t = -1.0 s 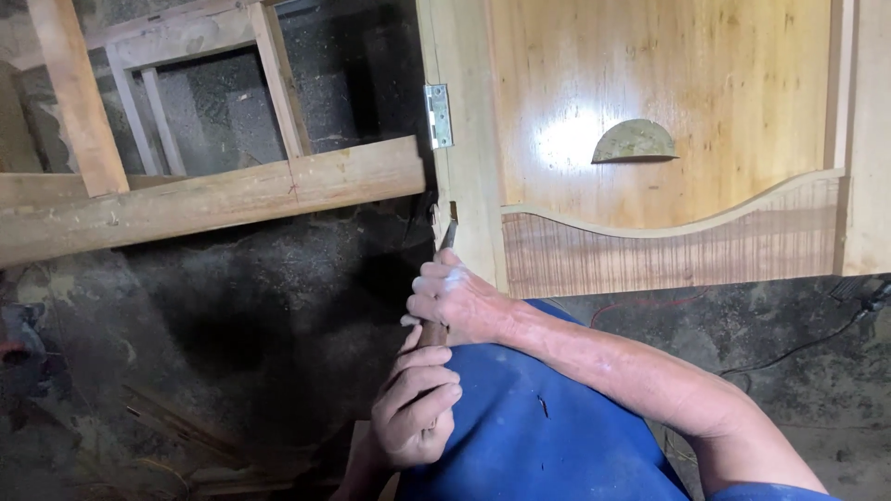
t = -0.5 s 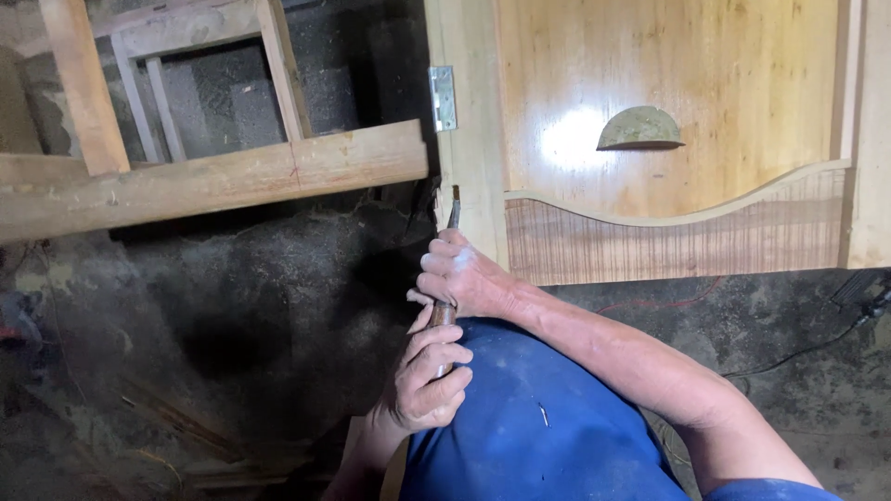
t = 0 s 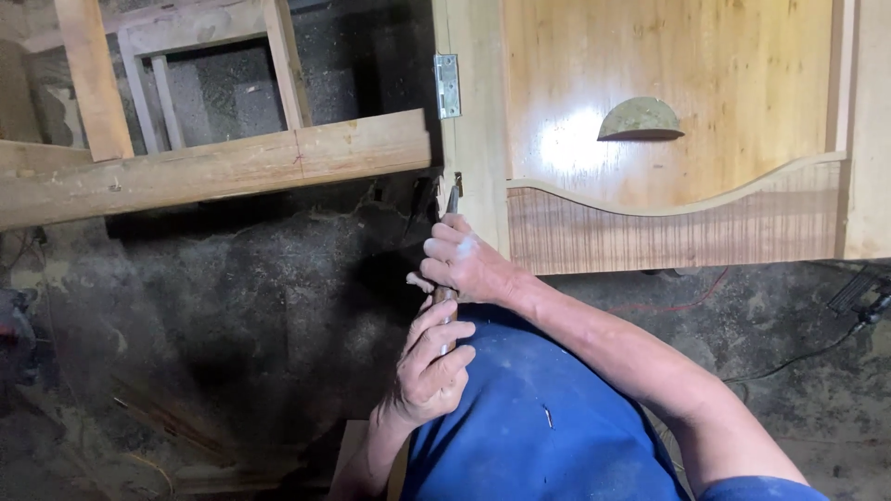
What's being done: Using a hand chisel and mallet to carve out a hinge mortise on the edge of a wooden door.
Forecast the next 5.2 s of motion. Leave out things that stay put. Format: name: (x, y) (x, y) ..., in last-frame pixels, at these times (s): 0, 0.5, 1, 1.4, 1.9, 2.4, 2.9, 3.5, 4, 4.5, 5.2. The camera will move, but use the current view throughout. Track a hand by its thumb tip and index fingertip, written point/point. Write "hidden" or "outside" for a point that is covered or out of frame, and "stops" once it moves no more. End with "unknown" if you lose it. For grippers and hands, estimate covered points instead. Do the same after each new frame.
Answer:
wood-handled chisel: (445, 285) (426, 256) (412, 125) (435, 52) (440, 51) (449, 71) (433, 53) (348, 131) (345, 214) (365, 259) (619, 231)
left hand: (449, 343)/(469, 352) (436, 293)/(428, 262) (431, 68)/(422, 46) outside outside outside outside (310, 91)/(279, 62) (308, 220)/(288, 210) (329, 291)/(306, 271) (566, 288)/(564, 224)
right hand: (409, 272)/(436, 274) (398, 251)/(427, 243) (397, 143)/(391, 134) (406, 77)/(434, 97) (414, 102)/(431, 96) (441, 91)/(444, 84) (414, 93)/(419, 85) (367, 172)/(350, 136) (354, 224)/(339, 202) (369, 261)/(353, 245) (600, 224)/(598, 219)

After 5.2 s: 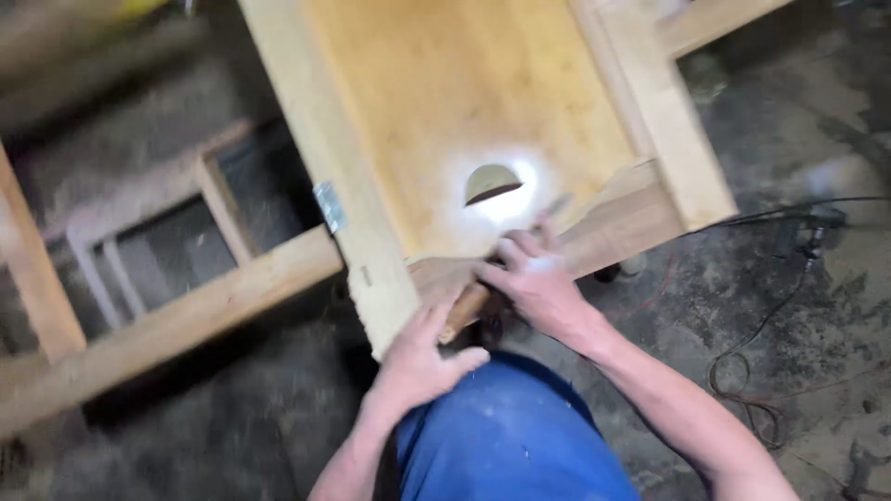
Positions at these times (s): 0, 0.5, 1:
wood-handled chisel: (498, 276) (462, 138) hidden
left hand: (474, 337)/(455, 284) (439, 185)/(439, 156) unknown
right hand: (482, 276)/(480, 272) (584, 343)/(587, 353) (628, 497)/(639, 499)

